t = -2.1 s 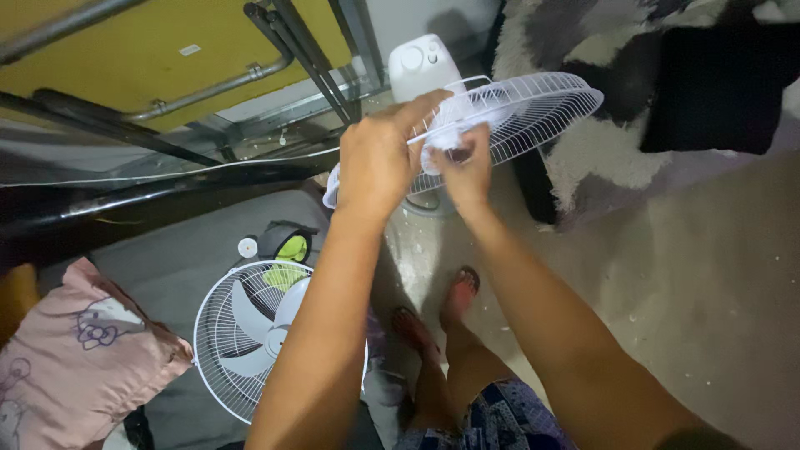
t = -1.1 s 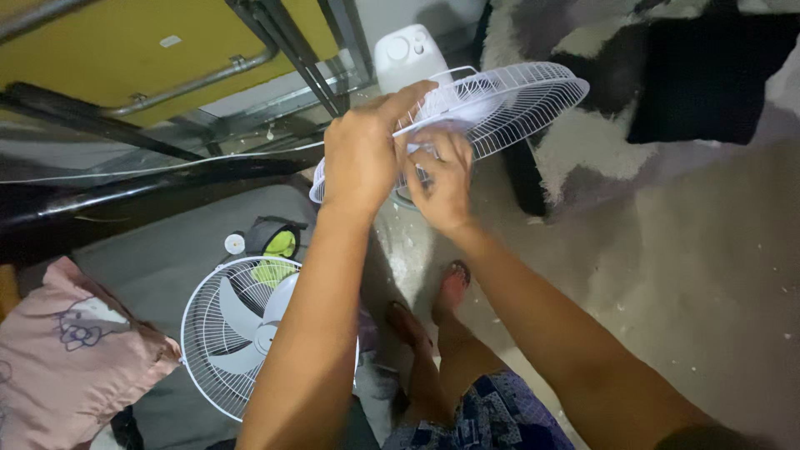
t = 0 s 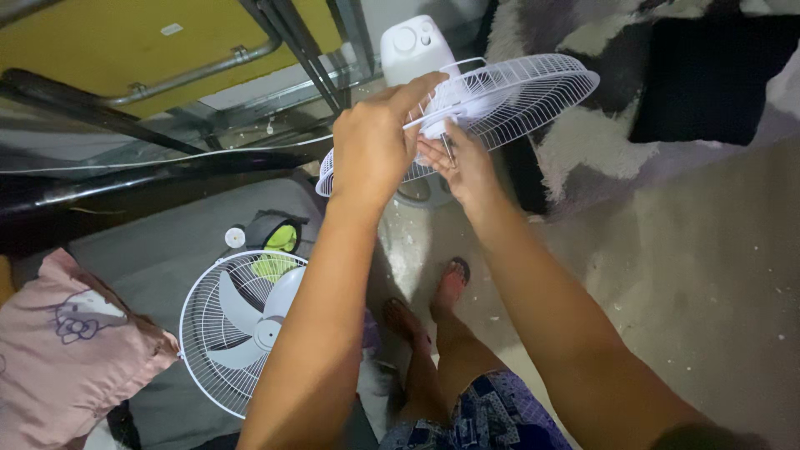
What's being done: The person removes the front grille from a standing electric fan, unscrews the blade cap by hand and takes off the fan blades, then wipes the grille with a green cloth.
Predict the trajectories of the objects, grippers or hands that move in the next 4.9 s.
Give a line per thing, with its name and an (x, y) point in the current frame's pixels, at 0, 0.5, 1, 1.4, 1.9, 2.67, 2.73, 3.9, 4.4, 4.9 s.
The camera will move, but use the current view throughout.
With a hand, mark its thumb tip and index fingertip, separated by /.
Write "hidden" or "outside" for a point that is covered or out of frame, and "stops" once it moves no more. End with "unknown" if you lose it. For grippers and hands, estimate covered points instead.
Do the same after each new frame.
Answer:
right hand: (447, 119)/(439, 118) (472, 125)/(455, 135) (448, 134)/(454, 127) (452, 126)/(441, 132) (466, 128)/(448, 142) (467, 121)/(438, 132) (462, 119)/(435, 129) (438, 135)/(448, 132) (466, 130)/(462, 129) (435, 144)/(453, 124)

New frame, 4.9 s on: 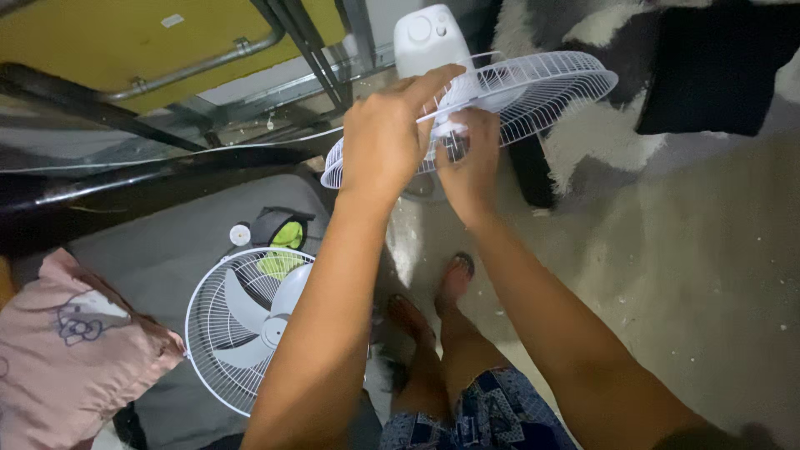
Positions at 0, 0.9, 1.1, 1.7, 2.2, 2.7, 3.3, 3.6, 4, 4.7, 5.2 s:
white wire rear fan grille: (472, 108) (472, 112) (472, 111) (474, 112) (472, 112) (470, 113) (469, 110) (467, 110) (471, 116) (435, 205) (195, 314)
white plastic ring lock nut: (451, 125) (453, 126) (453, 125) (455, 125) (456, 125) (456, 127) (458, 123) (455, 126) (459, 124) (452, 238) (314, 215)
left hand: (429, 112)/(456, 66) (434, 113)/(458, 71) (431, 121)/(459, 68) (437, 124)/(460, 73) (439, 117)/(458, 70) (431, 125)/(458, 74) (432, 118)/(457, 70) (430, 119)/(456, 71) (432, 128)/(456, 83) (330, 226)/(341, 193) (121, 442)/(127, 423)
right hand: (447, 135)/(466, 114) (471, 123)/(469, 114) (477, 108)/(450, 105) (479, 113)/(451, 114) (455, 126)/(473, 110) (447, 125)/(465, 113) (475, 110)/(456, 107) (454, 128)/(473, 114) (476, 109)/(458, 104) (441, 253)/(457, 223) (312, 230)/(314, 195)

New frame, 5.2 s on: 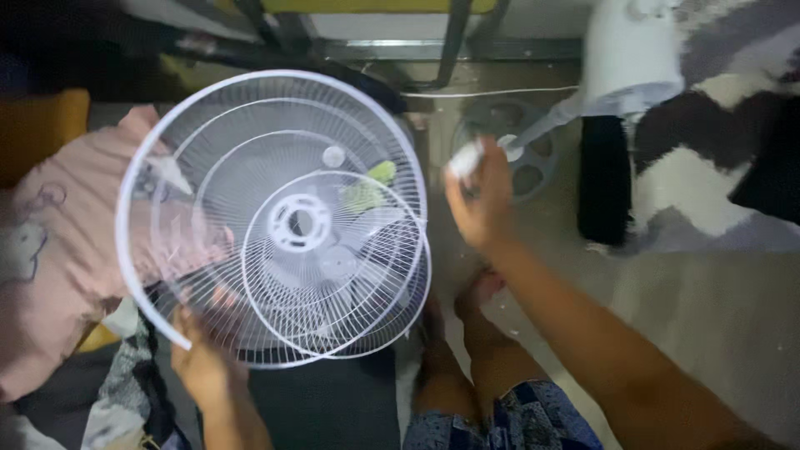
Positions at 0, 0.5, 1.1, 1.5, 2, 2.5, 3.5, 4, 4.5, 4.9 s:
white wire rear fan grille: (282, 220) (245, 288) (256, 262) (322, 225) (601, 313) outside outside outside outside outside
white plastic ring lock nut: (466, 159) (318, 135) (311, 162) stops
green and grey cloth: (369, 185) (369, 185) (369, 187) (486, 188) (472, 337) (657, 331) outside outside outside outside
left hand: (185, 314)/(188, 300) (175, 394)/(182, 380) (193, 366)/(198, 350) (213, 311)/(228, 298) (435, 316)/(440, 292) (603, 354)/(604, 322) (763, 391)/(761, 363) (724, 374)/(721, 339) (688, 306)/(687, 274) (730, 300)/(738, 267)
right hand: (450, 175)/(475, 139) (330, 150)/(306, 120) (379, 176)/(380, 155) (503, 177)/(508, 157) (488, 330)/(494, 308) (636, 344)/(680, 323) (774, 367)/outside (767, 354)/outside outside outside

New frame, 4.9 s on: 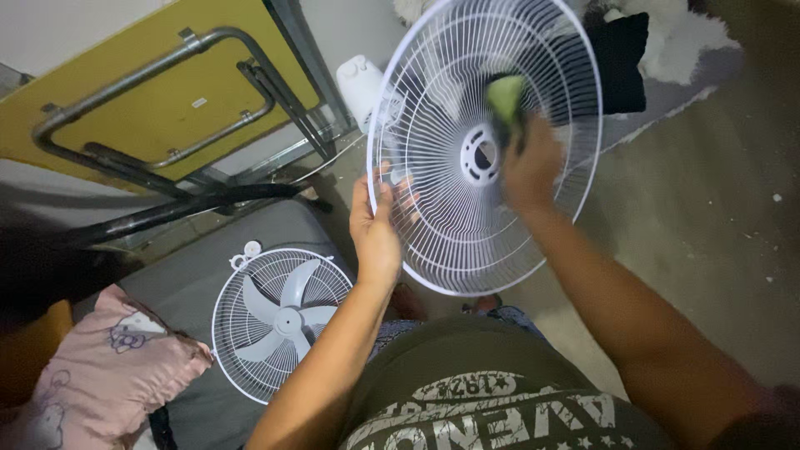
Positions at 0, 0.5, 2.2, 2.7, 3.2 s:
white wire rear fan grille: (484, 148) (489, 172) (504, 170) (508, 167) (526, 161)
green and grey cloth: (505, 103) (450, 132) (518, 62) (488, 3) outside
left hand: (386, 189)/(387, 172) (394, 188)/(396, 178) (408, 181)/(420, 147) (406, 181)/(418, 149) (415, 181)/(422, 159)
right hand: (515, 139)/(524, 118) (466, 151)/(473, 133) outside outside outside

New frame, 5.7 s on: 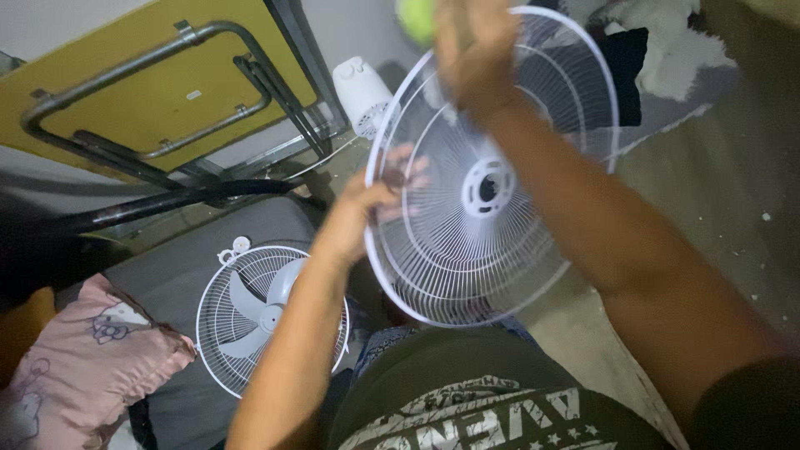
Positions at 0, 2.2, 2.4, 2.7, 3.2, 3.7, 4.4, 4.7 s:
white wire rear fan grille: (490, 175) (469, 154) (463, 144) (441, 160) (475, 156) (470, 124) (479, 120) (460, 117)
green and grey cloth: hidden (375, 12) (307, 92) (368, 63) (456, 20) outside (409, 107) (486, 72)
left hand: (390, 202)/(406, 154) (371, 191)/(377, 125) (366, 182)/(375, 133) (351, 184)/(364, 113) (375, 187)/(384, 124) (383, 180)/(374, 110) (407, 154)/(390, 119) (383, 155)/(368, 121)

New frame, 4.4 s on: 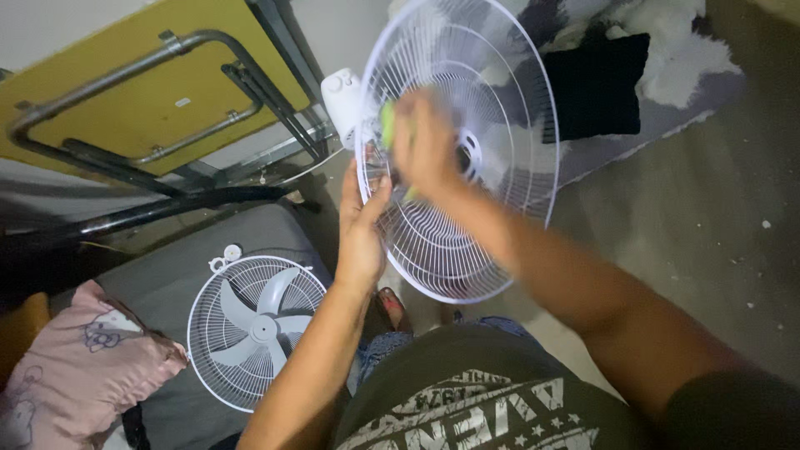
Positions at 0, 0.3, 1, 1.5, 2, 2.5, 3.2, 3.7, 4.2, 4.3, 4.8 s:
white wire rear fan grille: (460, 150) (439, 150) (445, 146) (451, 146) (392, 112) (442, 124) (414, 171) (401, 164) (408, 163) (410, 152) (415, 156)
green and grey cloth: (391, 131) (473, 93) (361, 168) (383, 111) (447, 180) (449, 257) (560, 185) (421, 178) (428, 174) (426, 158) (433, 142)
left hand: (385, 185)/(369, 147) (358, 190)/(346, 151) (357, 180)/(346, 143) (370, 177)/(359, 139) (308, 156)/(295, 116) (404, 124)/(398, 112) (276, 206)/(320, 196) (270, 194)/(326, 187) (286, 174)/(344, 175) (292, 173)/(348, 173) (297, 165)/(354, 167)
right hand: (405, 115)/(410, 101) (475, 96)/(479, 91) (392, 181)/(393, 168) (405, 126)/(410, 110) (457, 164)/(448, 182) (420, 225)/(426, 177) (566, 142)/(569, 157) (434, 202)/(429, 191) (439, 193)/(435, 181) (438, 172)/(435, 162) (442, 161)/(441, 155)

